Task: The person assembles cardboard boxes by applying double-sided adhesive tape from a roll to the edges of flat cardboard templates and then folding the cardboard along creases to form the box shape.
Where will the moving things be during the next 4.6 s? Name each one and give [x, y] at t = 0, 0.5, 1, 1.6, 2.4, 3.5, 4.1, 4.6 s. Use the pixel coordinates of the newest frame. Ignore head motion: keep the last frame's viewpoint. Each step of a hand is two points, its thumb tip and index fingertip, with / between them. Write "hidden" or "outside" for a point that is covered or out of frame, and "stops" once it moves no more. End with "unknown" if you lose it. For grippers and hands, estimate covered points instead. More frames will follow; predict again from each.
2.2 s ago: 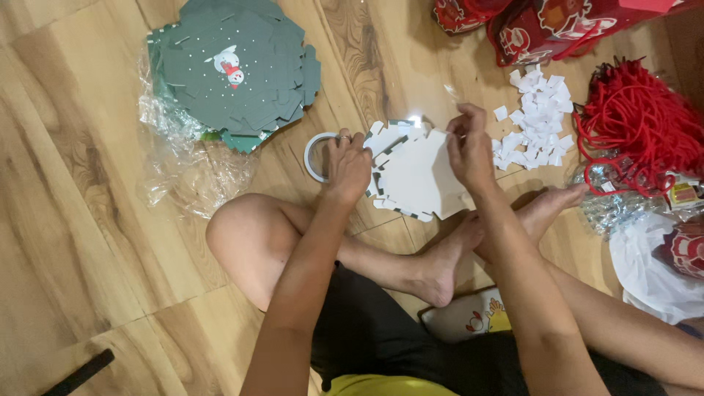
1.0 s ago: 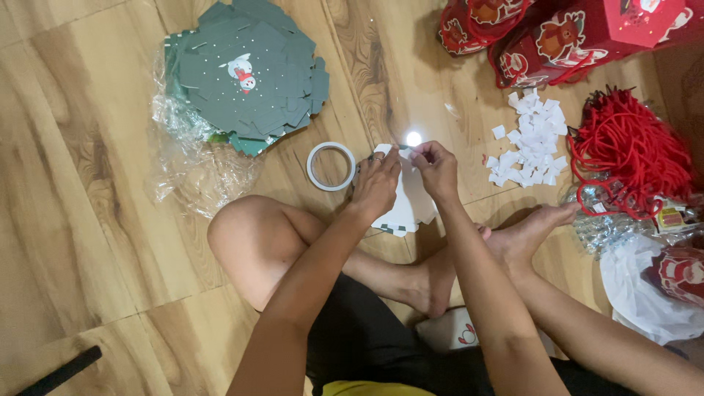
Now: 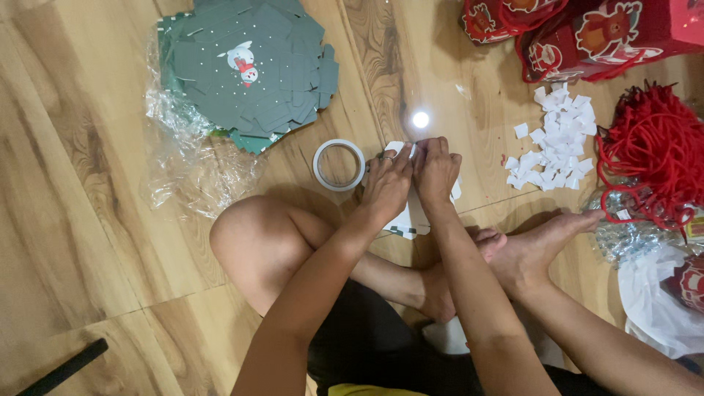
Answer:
white double-sided tape roll: [339, 165] [339, 165] [339, 165] [403, 159] [407, 151] [416, 167] [405, 165] [328, 145]
left hand: [401, 182]/[409, 164] [402, 180]/[410, 161] [396, 174]/[400, 163] [406, 180]/[407, 171] [406, 175]/[415, 164] [409, 175]/[425, 173] [406, 173]/[414, 179] [347, 150]/[345, 157]
right hand: [419, 151]/[423, 149] [429, 148]/[445, 140] [429, 156]/[433, 147] [426, 176]/[436, 139] [408, 191]/[407, 177] [435, 176]/[448, 161] [417, 171]/[417, 174] [465, 178]/[479, 150]

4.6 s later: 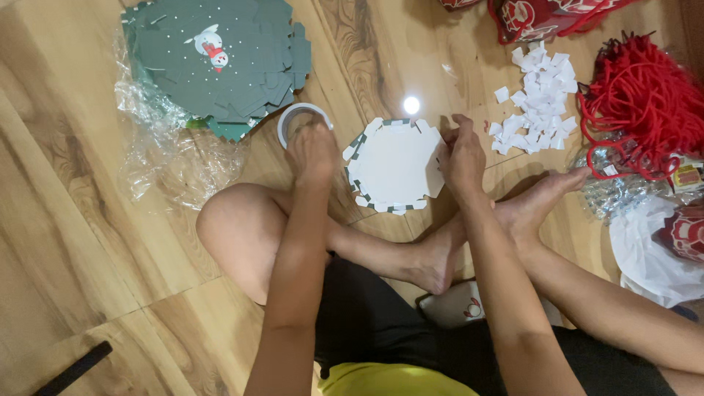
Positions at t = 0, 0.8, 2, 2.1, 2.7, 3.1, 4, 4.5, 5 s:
white double-sided tape roll: [305, 129] [319, 128] [319, 128] [319, 128] [319, 128] [320, 127] [386, 127] stops
left hand: [325, 131]/[323, 139] [383, 148]/[393, 125] [384, 142]/[391, 128] [384, 144]/[389, 132] [386, 153]/[396, 139] [335, 146]/[334, 147] [388, 152]/[398, 140] [380, 161]/[397, 150] [378, 161]/[399, 148]
right hand: [445, 148]/[456, 119] [413, 133]/[406, 112] [406, 130]/[408, 128] [404, 127]/[408, 128] [408, 138]/[422, 130] [433, 133]/[434, 131] [388, 146]/[416, 100] [383, 156]/[399, 131] [379, 159]/[403, 112]

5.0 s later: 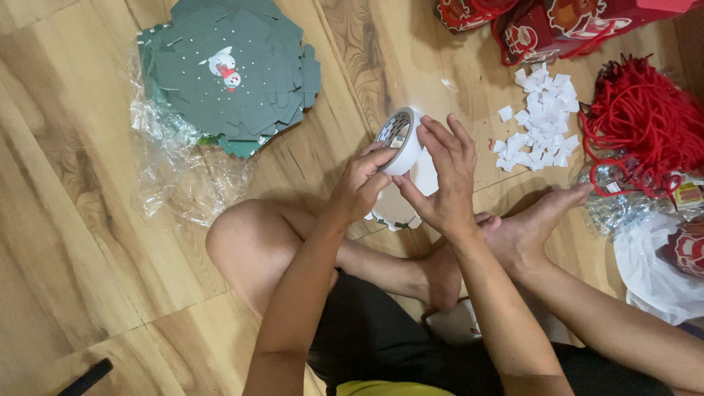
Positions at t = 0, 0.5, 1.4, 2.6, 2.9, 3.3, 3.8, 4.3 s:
white double-sided tape roll: [398, 141] [397, 139] [396, 140] [389, 149] [387, 139] [315, 151] [323, 152] [323, 152]
left hand: [392, 175]/[412, 162] [395, 176]/[409, 156] [397, 164]/[410, 155] [397, 165]/[408, 155] [376, 149]/[393, 144] [361, 146]/[353, 127] [402, 174]/[411, 147] [396, 173]/[408, 147]
right hand: [394, 174]/[418, 128] [406, 162]/[426, 145] [401, 166]/[409, 162] [402, 161]/[404, 162] [454, 146]/[455, 144] [448, 173]/[461, 142] [418, 140]/[418, 125] [434, 147]/[435, 142]

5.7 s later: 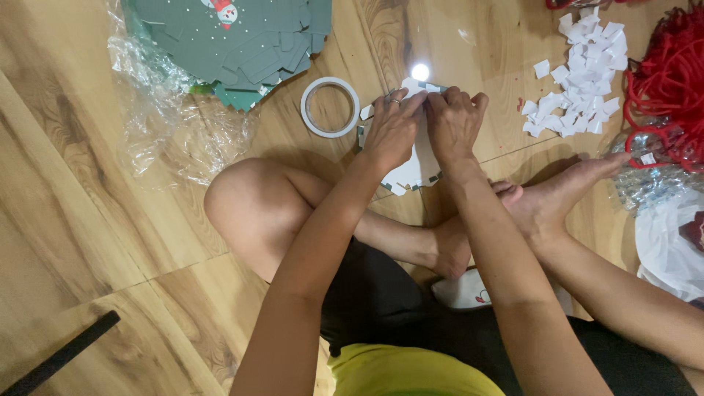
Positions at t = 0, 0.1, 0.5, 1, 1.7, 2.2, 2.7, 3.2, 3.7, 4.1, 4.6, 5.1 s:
white and green hexagonal cardboard template: [411, 136] [411, 137] [411, 135] [411, 133] [413, 139] [414, 138] [412, 144] [493, 194] [580, 316] [520, 326] [651, 362] [500, 192]
left hand: [404, 134]/[419, 111] [404, 135]/[420, 112] [405, 132]/[423, 107] [404, 131]/[422, 105] [412, 147]/[422, 107] [397, 143]/[382, 103] [399, 119]/[396, 124] [477, 160]/[455, 180] [562, 287]/[560, 232] [528, 223]/[490, 249] [689, 200]/[601, 219] [466, 42]/[431, 96]
right hand: [431, 100]/[433, 100] [431, 99]/[432, 100] [438, 108]/[459, 85] [438, 118]/[434, 103] [442, 127]/[441, 104] [454, 139]/[459, 132] [465, 126]/[465, 123] [567, 120]/[568, 104] [661, 194]/[643, 185] [558, 201]/[547, 184] outside/[670, 136] [528, 12]/outside

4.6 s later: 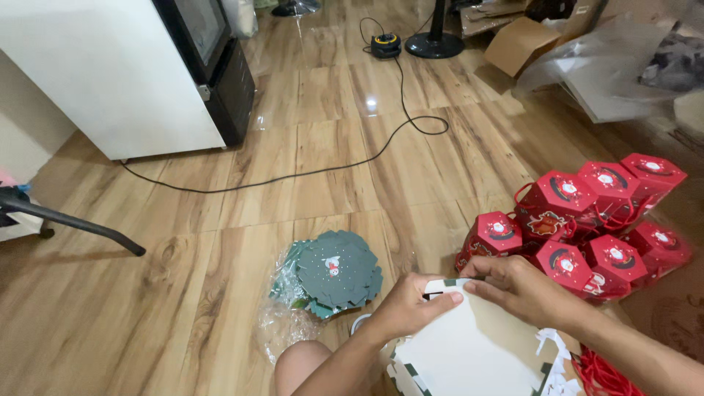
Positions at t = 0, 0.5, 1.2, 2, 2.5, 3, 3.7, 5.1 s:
white and green hexagonal cardboard template: [471, 350] [440, 324] [464, 315] [463, 315] [480, 312] [470, 304] [467, 306] [489, 376]
left hand: [460, 297]/[452, 308] [427, 278]/[420, 295] [454, 305]/[450, 275] [454, 307]/[450, 274] [453, 296]/[464, 281] [455, 313]/[461, 279] [456, 314]/[462, 282] [456, 323]/[462, 333]
right hand: [465, 284]/[465, 294] [436, 270]/[441, 264] [459, 293]/[455, 284] [461, 292]/[457, 285] [466, 282]/[461, 280] [469, 289]/[465, 283] [468, 292]/[464, 289] [498, 331]/[478, 313]

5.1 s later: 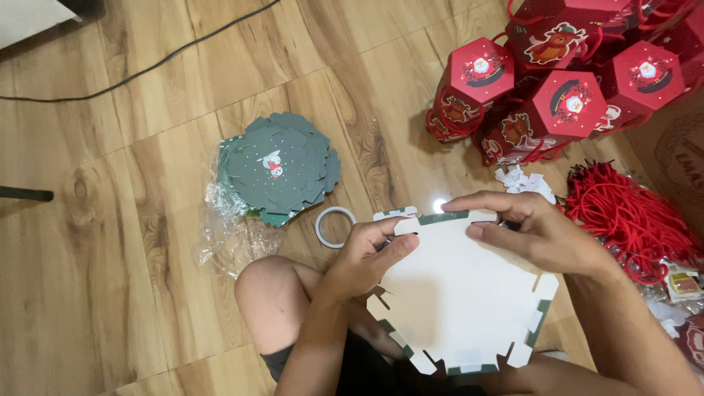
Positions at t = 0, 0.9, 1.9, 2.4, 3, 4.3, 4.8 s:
white and green hexagonal cardboard template: [459, 291] [427, 269] [422, 252] [424, 279] [438, 276] [421, 262] [425, 258]
left hand: [414, 236]/[426, 241] [421, 232]/[430, 233] [386, 237]/[365, 261] [400, 244]/[400, 250] [411, 241]/[409, 255] [395, 220]/[387, 241] [398, 222]/[395, 235]
right hand: [471, 232]/[445, 210] [432, 234]/[436, 231] [451, 196]/[443, 200] [427, 215]/[422, 181] [429, 210]/[429, 201] [409, 220]/[410, 221] [540, 174]/[541, 180]

